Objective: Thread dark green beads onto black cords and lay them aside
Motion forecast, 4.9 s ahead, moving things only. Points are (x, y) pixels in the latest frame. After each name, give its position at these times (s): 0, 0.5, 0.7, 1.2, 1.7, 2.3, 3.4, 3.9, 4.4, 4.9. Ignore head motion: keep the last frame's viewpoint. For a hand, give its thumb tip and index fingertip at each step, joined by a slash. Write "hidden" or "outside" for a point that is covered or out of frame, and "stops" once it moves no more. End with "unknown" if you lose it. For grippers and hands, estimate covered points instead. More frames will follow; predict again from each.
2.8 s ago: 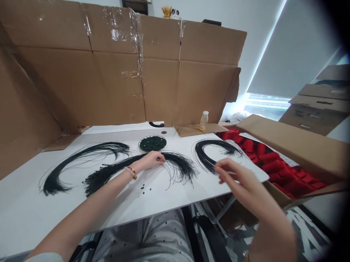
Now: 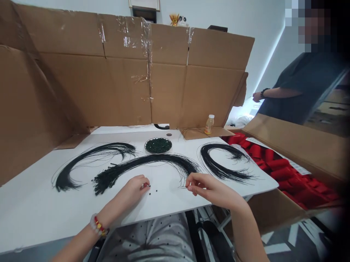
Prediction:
black cord: (186, 187) (183, 186) (175, 185) (171, 179) (169, 185) (170, 190) stops
small cluster of dark green beads: (149, 186) (151, 183) (152, 182) (154, 178) (161, 189) (163, 191) stops
left hand: (148, 187)/(149, 190) (149, 185)/(151, 192) (149, 185)/(151, 193) (155, 179)/(155, 183) (166, 184)/(165, 195) (165, 185)/(166, 191) (164, 186)/(166, 189) (162, 186)/(163, 189) (162, 186)/(165, 191) (163, 186)/(166, 190)
right hand: (190, 187)/(189, 191) (186, 186)/(185, 190) (177, 187)/(177, 190) (170, 178)/(172, 183) (170, 184)/(174, 192) (172, 193)/(177, 200) (172, 196)/(177, 203) stops

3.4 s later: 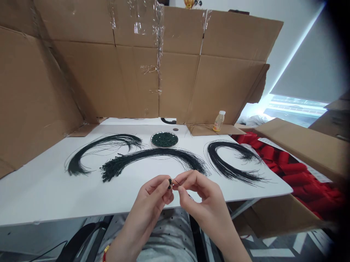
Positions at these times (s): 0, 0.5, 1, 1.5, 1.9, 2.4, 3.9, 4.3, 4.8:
right hand: (178, 190)/(183, 197) (176, 191)/(179, 198) (177, 189)/(178, 197) (178, 190)/(180, 197) (174, 188)/(176, 194) (174, 191)/(178, 198) (176, 196)/(182, 202) (176, 197)/(181, 201) (176, 194)/(183, 199)

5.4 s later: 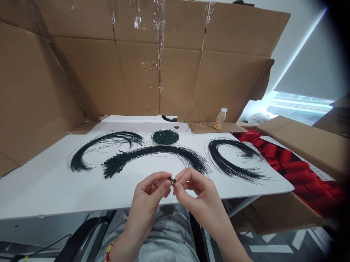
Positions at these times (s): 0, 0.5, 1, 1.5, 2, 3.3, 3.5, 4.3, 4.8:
left hand: (172, 180)/(170, 177) (171, 176)/(169, 173) (170, 176)/(169, 174) (169, 178)/(167, 174) (171, 178)/(170, 174) (168, 176)/(159, 162) (169, 179)/(159, 163) (171, 182)/(159, 168) (172, 183)/(159, 170)
right hand: (175, 188)/(181, 193) (173, 184)/(178, 191) (174, 184)/(178, 191) (175, 186)/(178, 192) (176, 187)/(179, 192) (178, 186)/(184, 196) (176, 192)/(182, 198) stops

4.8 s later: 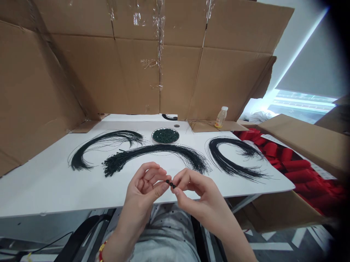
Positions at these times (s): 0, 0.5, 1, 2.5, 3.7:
left hand: (172, 181)/(159, 169) (169, 182)/(158, 170) (169, 183)/(159, 169) (170, 182)/(159, 169) (166, 178)/(163, 172)
right hand: (175, 193)/(182, 198) (175, 193)/(181, 198) (176, 192)/(182, 198) (178, 192)/(183, 202) (174, 182)/(177, 189)

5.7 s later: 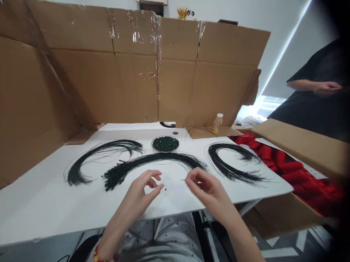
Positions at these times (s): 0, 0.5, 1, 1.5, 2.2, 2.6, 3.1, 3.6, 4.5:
black cord: (184, 180) (200, 175) (192, 178) (184, 192) (194, 198) (194, 198) (194, 198) (187, 191) (184, 196)
dark green bead: hidden hidden hidden (177, 188) (179, 187) (180, 188) (181, 189) (183, 189) (182, 195)
dark green bead: (166, 189) (166, 189) (168, 186) hidden hidden hidden hidden (178, 190) (177, 192)
left hand: (162, 187)/(164, 182) (159, 190)/(165, 194) (170, 187)/(171, 190) (178, 187)/(181, 191) (180, 184)/(181, 189) (182, 186)/(181, 191) (183, 187)/(181, 190) (180, 187)/(175, 186) (180, 192)/(171, 188)
right hand: (186, 180)/(188, 188) (202, 172)/(205, 180) (194, 177)/(196, 183) (185, 191)/(190, 197) (185, 195)/(191, 201) (186, 193)/(189, 200) (185, 194)/(191, 201) (185, 191)/(190, 199) (185, 199)/(195, 207)

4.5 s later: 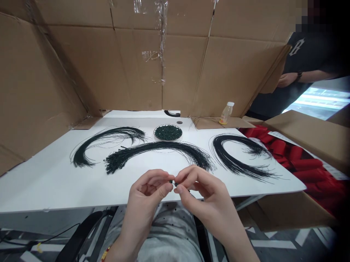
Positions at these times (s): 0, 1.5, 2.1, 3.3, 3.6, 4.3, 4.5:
black cord: (178, 186) (186, 188) (188, 191) (190, 190) (190, 189) (179, 181) (180, 184)
left hand: (173, 181)/(166, 176) (175, 184)/(168, 177) (174, 184)/(169, 178) (175, 185)/(169, 180) (174, 182)/(172, 178) (166, 182)/(169, 189) (170, 179)/(170, 188)
right hand: (179, 189)/(188, 198) (179, 187)/(182, 195) (179, 187)/(182, 196) (178, 188)/(180, 195) (179, 185)/(181, 193) (175, 183)/(173, 185) (175, 186)/(173, 191)

